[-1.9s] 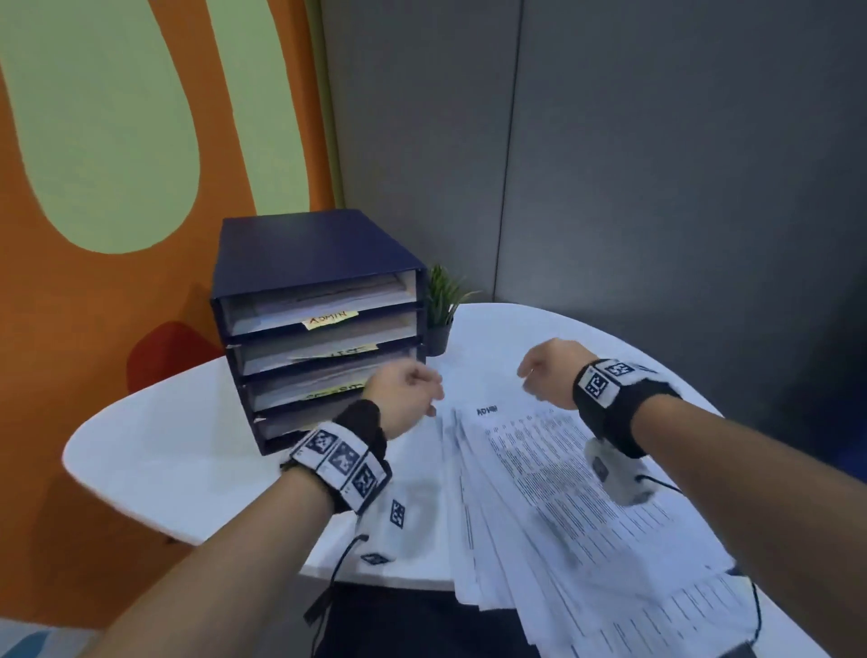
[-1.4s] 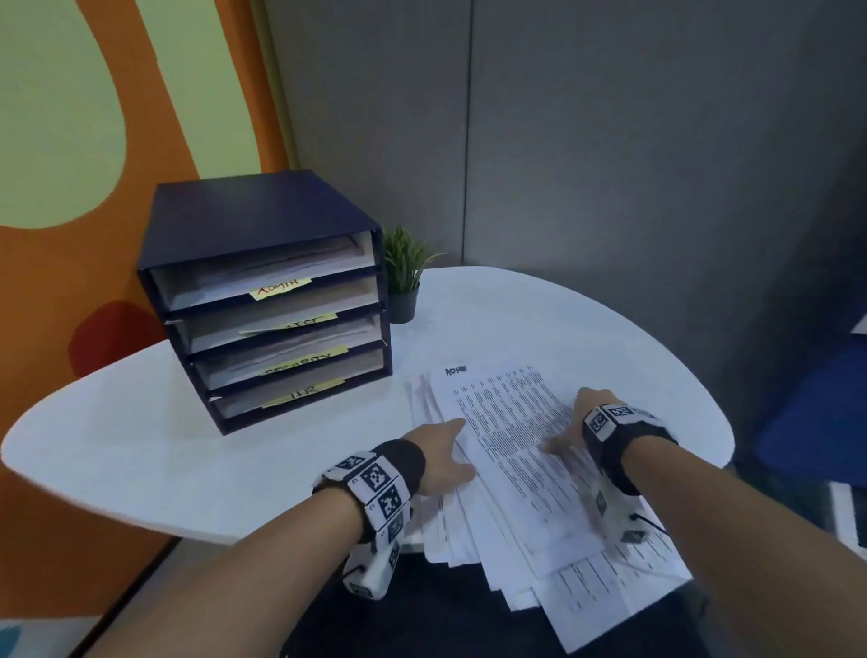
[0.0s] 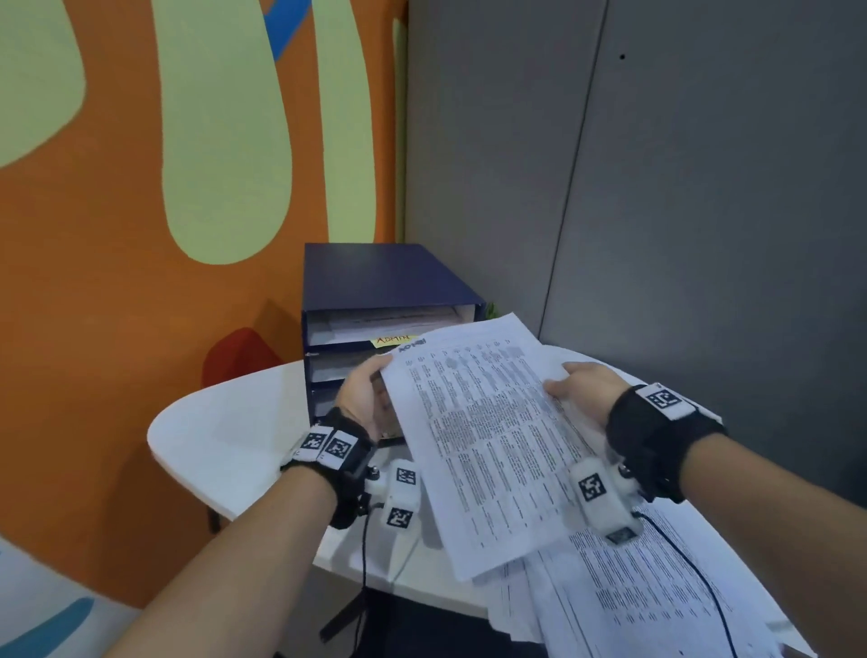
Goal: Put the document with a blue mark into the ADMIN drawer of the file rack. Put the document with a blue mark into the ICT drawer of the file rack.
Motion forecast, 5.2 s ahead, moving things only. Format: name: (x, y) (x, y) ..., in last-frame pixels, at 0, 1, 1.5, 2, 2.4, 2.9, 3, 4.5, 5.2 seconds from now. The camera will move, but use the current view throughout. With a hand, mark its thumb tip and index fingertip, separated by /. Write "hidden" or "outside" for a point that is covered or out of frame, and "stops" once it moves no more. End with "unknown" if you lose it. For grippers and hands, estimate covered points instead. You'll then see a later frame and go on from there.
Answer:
printed sheet marked Admin: (485, 437) (421, 386) (407, 336) (398, 321) (384, 322) (380, 323) (375, 323) hidden hidden
printed sheet marked Task List: (643, 577) (643, 577) (643, 577) (643, 577) (643, 577) (643, 577) (643, 577) (643, 577) (598, 537)
left hand: (398, 357)/(410, 365) (359, 342)/(379, 348) (348, 328)/(370, 343) (354, 329)/(355, 337) (334, 310)/(340, 314) (341, 295)/(348, 295) (346, 296)/(348, 295) (549, 508)/(525, 477) (545, 511)/(523, 477)
right hand: (545, 380)/(559, 371) (500, 343)/(492, 342) (478, 345)/(485, 344) (466, 330)/(466, 336) (441, 321)/(439, 324) (428, 326)/(424, 320) (421, 326)/(415, 319) (647, 545)/(652, 524) (652, 569)/(672, 533)

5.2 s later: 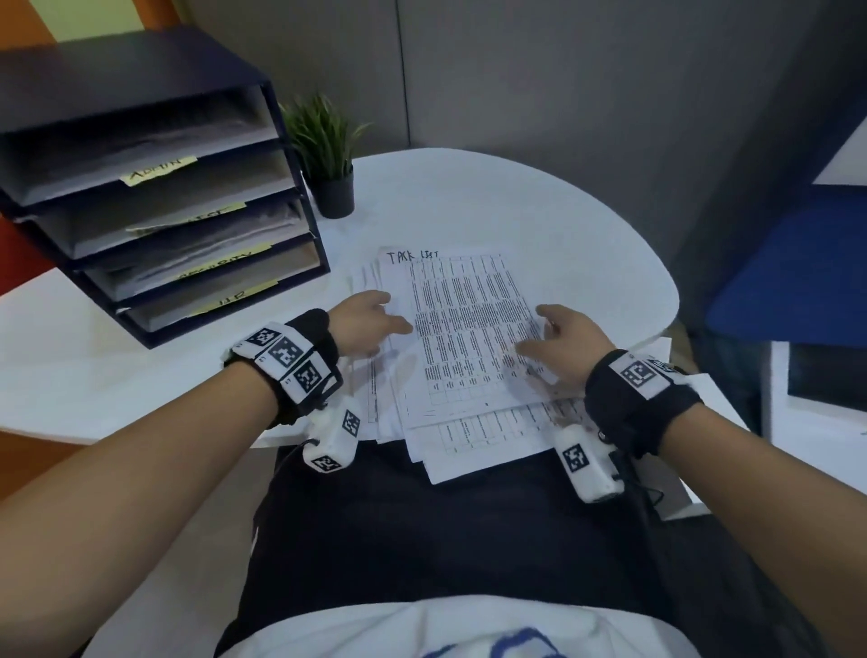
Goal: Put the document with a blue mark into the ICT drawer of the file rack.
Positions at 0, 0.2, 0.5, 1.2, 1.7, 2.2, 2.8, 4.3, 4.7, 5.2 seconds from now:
printed sheet marked Task List: (467, 330) (466, 330) (469, 333) (461, 346) (441, 338) (463, 332) (413, 324) (239, 276) (229, 229) (189, 194)
left hand: (412, 322)/(392, 296) (407, 324)/(388, 301) (396, 320)/(382, 310) (382, 315)/(375, 323) (361, 306)/(350, 319) (378, 282)/(360, 304) (297, 279)/(297, 281) (83, 233)/(116, 287) (126, 236)/(174, 253) (90, 210)/(132, 225)
right hand: (518, 341)/(539, 304) (518, 348)/(532, 307) (549, 363)/(563, 319) (538, 374)/(533, 339) (535, 359)/(546, 319) (536, 296)/(551, 335) (467, 288)/(453, 287) (297, 220)/(283, 214) (289, 195)/(289, 194) (264, 185)/(274, 187)

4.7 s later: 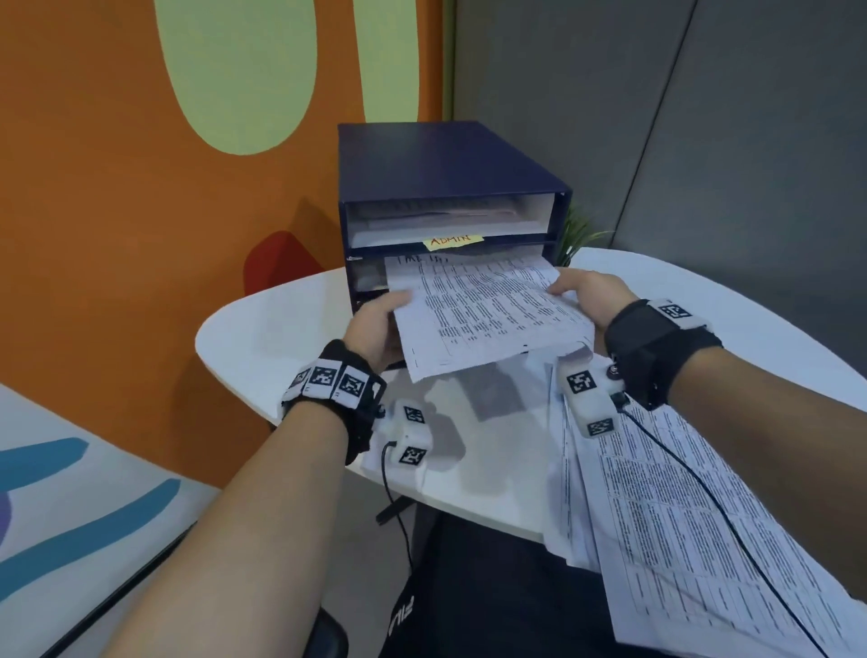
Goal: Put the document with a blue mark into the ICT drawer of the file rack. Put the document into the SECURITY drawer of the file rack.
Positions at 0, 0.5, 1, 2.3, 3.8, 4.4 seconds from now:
printed sheet marked Task List: (485, 301) (468, 266) hidden hidden hidden hidden
printed table sheet marked H.R.: (704, 522) (704, 522) (704, 522) (704, 522) (680, 482) (707, 445)
left hand: (410, 287)/(426, 305) (397, 262)/(415, 279) (408, 277)/(413, 278) (628, 435)/(593, 395) (598, 380)/(577, 401) (580, 366)/(547, 356)
right hand: (553, 288)/(544, 284) (530, 273)/(534, 275) (527, 292)/(532, 277) (743, 515)/(750, 466) (745, 453)/(759, 438) (800, 385)/(776, 385)

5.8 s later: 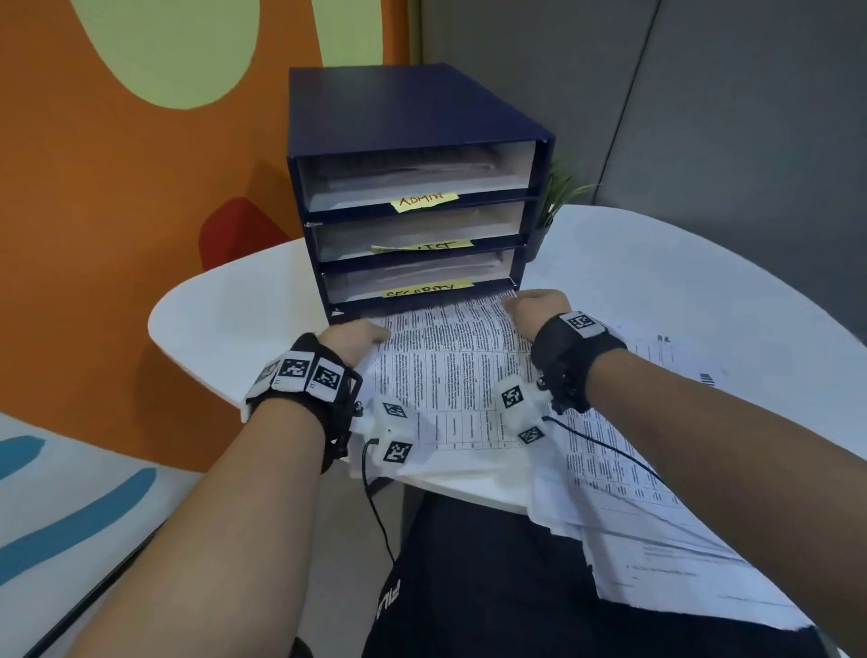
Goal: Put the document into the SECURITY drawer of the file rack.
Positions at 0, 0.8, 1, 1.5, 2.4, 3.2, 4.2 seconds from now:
printed table sheet marked H.R.: (447, 366) (440, 318) (436, 318) (429, 306) hidden hidden hidden
printed table document with small corner mark: (630, 427) (630, 427) (630, 427) (630, 427) (630, 427) (621, 422) (614, 420)
right hand: (505, 300)/(515, 305) (501, 329)/(506, 333) (506, 309)/(501, 322) (483, 314)/(482, 316) (665, 376)/(672, 368) (644, 436)/(715, 378) (636, 430)/(685, 383)

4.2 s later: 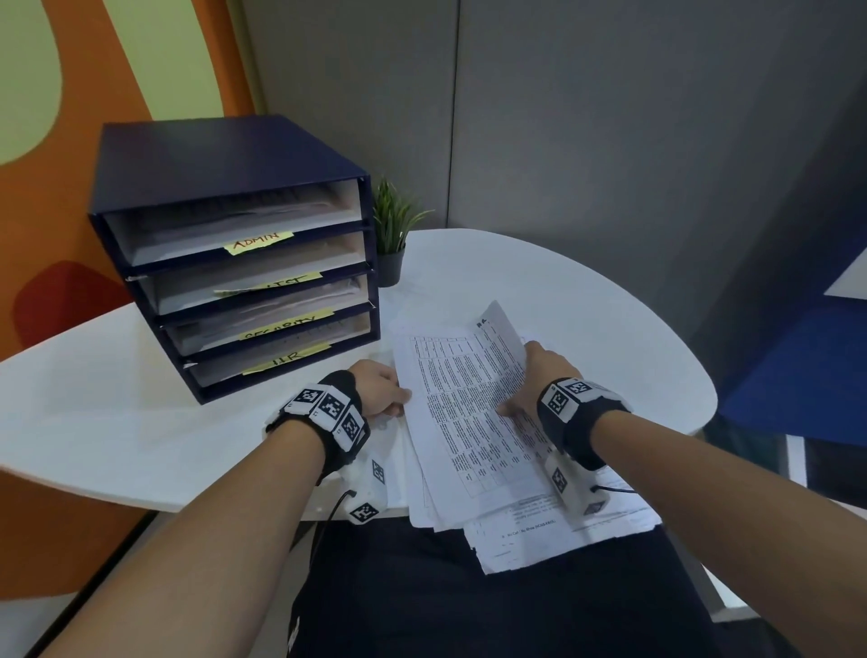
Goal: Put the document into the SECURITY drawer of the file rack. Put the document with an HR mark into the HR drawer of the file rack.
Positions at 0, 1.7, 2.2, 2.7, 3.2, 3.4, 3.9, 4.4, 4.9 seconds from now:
printed table document with small corner mark: (471, 410) (332, 414) (304, 377) (300, 351) (290, 343) hidden hidden hidden hidden
left hand: (409, 396)/(403, 401) (219, 387)/(220, 396) (240, 374)/(224, 375) (262, 382)/(260, 392) (252, 357)/(250, 353) (253, 351)/(251, 352) (390, 360)/(393, 356) (451, 386)/(430, 366) (442, 403)/(436, 390)
right hand: (493, 414)/(524, 365) (384, 365)/(380, 370) (362, 359)/(378, 360) (369, 347)/(374, 339) (335, 341)/(340, 334) (339, 346)/(350, 334) (461, 328)/(461, 325) (559, 416)/(577, 373) (582, 431)/(595, 389)

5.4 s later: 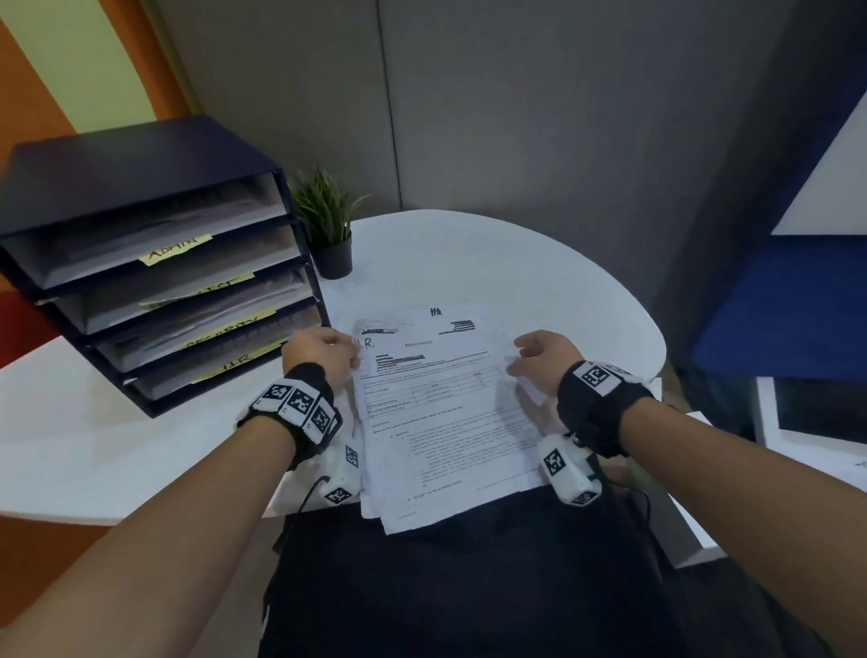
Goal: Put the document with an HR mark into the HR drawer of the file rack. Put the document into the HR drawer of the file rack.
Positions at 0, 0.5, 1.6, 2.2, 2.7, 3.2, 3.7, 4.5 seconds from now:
memo document marked H.R.: (440, 411) (411, 380) (404, 373) (336, 411) (247, 391) (247, 360) (227, 344) hidden
left hand: (356, 350)/(358, 350) (319, 309)/(325, 312) (334, 318)/(335, 323) (267, 387)/(268, 394) (223, 387)/(213, 419) (192, 368)/(184, 390) (197, 376)/(202, 378) (375, 362)/(358, 354)
right hand: (509, 368)/(515, 345) (471, 330)/(501, 309) (469, 310)/(479, 311) (389, 342)/(383, 330) (308, 324)/(315, 313) (317, 336)/(322, 335) (292, 352)/(298, 335) (466, 364)/(502, 337)

